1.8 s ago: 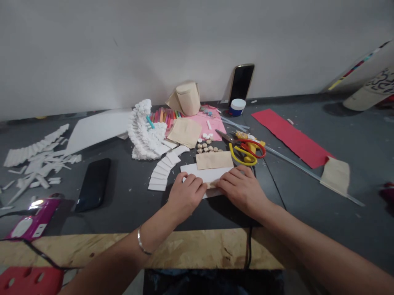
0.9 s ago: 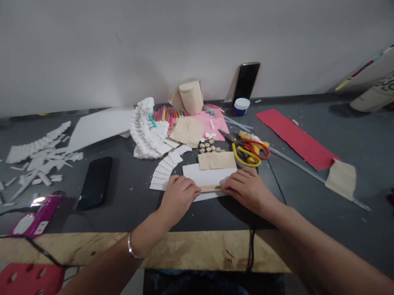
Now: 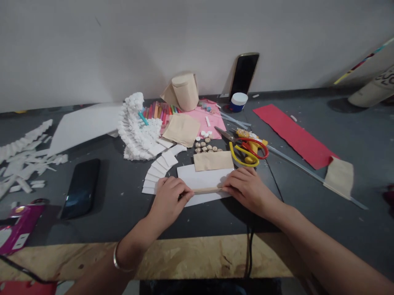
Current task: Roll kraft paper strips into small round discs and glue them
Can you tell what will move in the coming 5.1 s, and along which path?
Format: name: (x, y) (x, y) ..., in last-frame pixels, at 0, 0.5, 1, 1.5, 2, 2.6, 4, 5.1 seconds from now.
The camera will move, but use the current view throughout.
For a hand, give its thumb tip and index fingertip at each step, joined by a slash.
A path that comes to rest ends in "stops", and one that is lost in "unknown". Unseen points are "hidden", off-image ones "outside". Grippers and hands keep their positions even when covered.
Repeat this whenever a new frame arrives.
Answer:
narrow folded kraft paper strip: (207, 190) (206, 191) (207, 190) (209, 190) (213, 189) (220, 189) (215, 188) (209, 191)
left hand: (192, 191)/(190, 197) (193, 191)/(189, 196) (192, 191)/(188, 197) (191, 190)/(206, 189) (203, 199)/(206, 197) (218, 213)/(216, 192) (206, 193)/(208, 190) (197, 193)/(195, 197)

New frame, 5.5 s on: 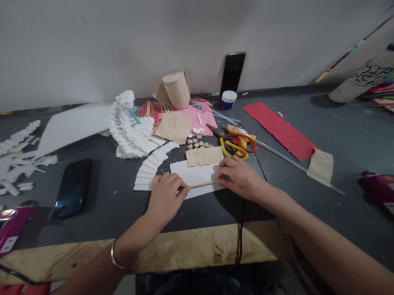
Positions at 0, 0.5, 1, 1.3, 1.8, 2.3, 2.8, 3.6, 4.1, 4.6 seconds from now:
narrow folded kraft paper strip: (201, 184) (201, 184) (206, 184) (205, 184) (199, 188) (200, 187) (203, 188) (206, 194) (209, 183) (204, 189)
left hand: (189, 186)/(185, 192) (190, 185)/(198, 180) (189, 187)/(205, 186) (190, 187)/(201, 184) (186, 189)/(185, 191) (188, 193)/(195, 189) (192, 190)/(191, 193) (203, 193)/(196, 196) (183, 182)/(189, 184) (197, 174)/(202, 172)
right hand: (217, 178)/(219, 180) (216, 179)/(220, 177) (221, 180)/(214, 176) (208, 209)/(205, 184) (209, 210)/(206, 185) (208, 209)/(205, 185) (211, 192)/(206, 186) (212, 190)/(216, 196) (217, 189)/(222, 201) (202, 191)/(210, 204)

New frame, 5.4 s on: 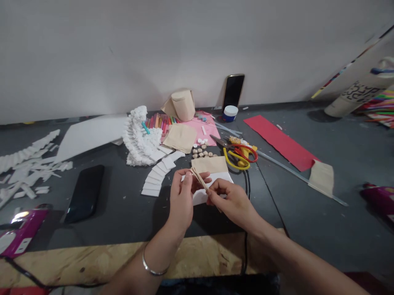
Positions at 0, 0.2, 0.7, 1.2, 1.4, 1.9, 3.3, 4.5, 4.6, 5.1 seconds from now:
narrow folded kraft paper strip: (206, 188) (206, 188) (204, 188) (196, 198) (197, 205) (203, 203) (211, 185) stops
left hand: (194, 172)/(194, 175) (201, 175)/(195, 179) (199, 173)/(197, 172) (199, 170)/(197, 177) (208, 174)/(204, 180) (217, 181)/(210, 187) (213, 184)/(214, 181) (210, 185)/(210, 187) stops
right hand: (208, 192)/(210, 199) (207, 191)/(210, 198) (205, 194)/(209, 199) (206, 192)/(209, 200) (214, 182)/(211, 179) (212, 186)/(214, 184) (217, 182)/(221, 185) (216, 186)/(215, 189) (214, 187)/(215, 190) (212, 187)/(214, 189)

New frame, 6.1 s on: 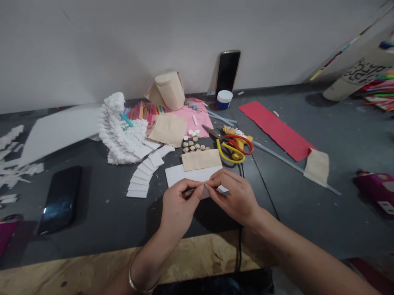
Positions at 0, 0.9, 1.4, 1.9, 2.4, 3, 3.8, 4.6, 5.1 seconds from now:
right hand: (210, 184)/(210, 192) (209, 185)/(201, 186) (208, 185)/(205, 187) (208, 185)/(205, 186) (209, 183)/(210, 188) (209, 185)/(207, 189) (208, 182)/(208, 183) (209, 182)/(209, 189) (210, 186)/(210, 190)

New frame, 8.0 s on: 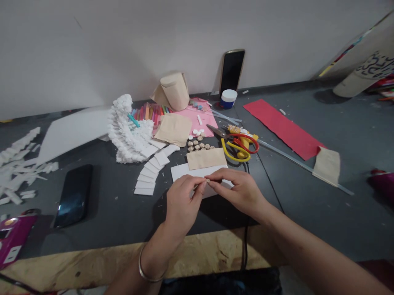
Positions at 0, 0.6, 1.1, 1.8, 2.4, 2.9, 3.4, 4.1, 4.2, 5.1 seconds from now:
narrow folded kraft paper strip: (204, 180) (208, 179) (206, 180) (207, 184) (209, 186) (207, 186) (208, 188) (208, 185) (208, 186) (210, 189)
left hand: (204, 182)/(207, 184) (202, 182)/(204, 184) (199, 181)/(200, 181) (200, 190)/(204, 189) (204, 188)/(206, 190) (205, 186)/(208, 189) (208, 187)/(210, 190) (205, 185)/(207, 187) (206, 186)/(209, 188) (209, 187)/(212, 188)
right hand: (211, 181)/(207, 181) (216, 179)/(215, 179) (216, 181)/(214, 182) (215, 183)/(215, 186) (217, 184)/(217, 187) (214, 184)/(215, 186) (211, 186)/(217, 190) (213, 183)/(211, 183) (213, 183)/(212, 184) (212, 193)/(214, 188)

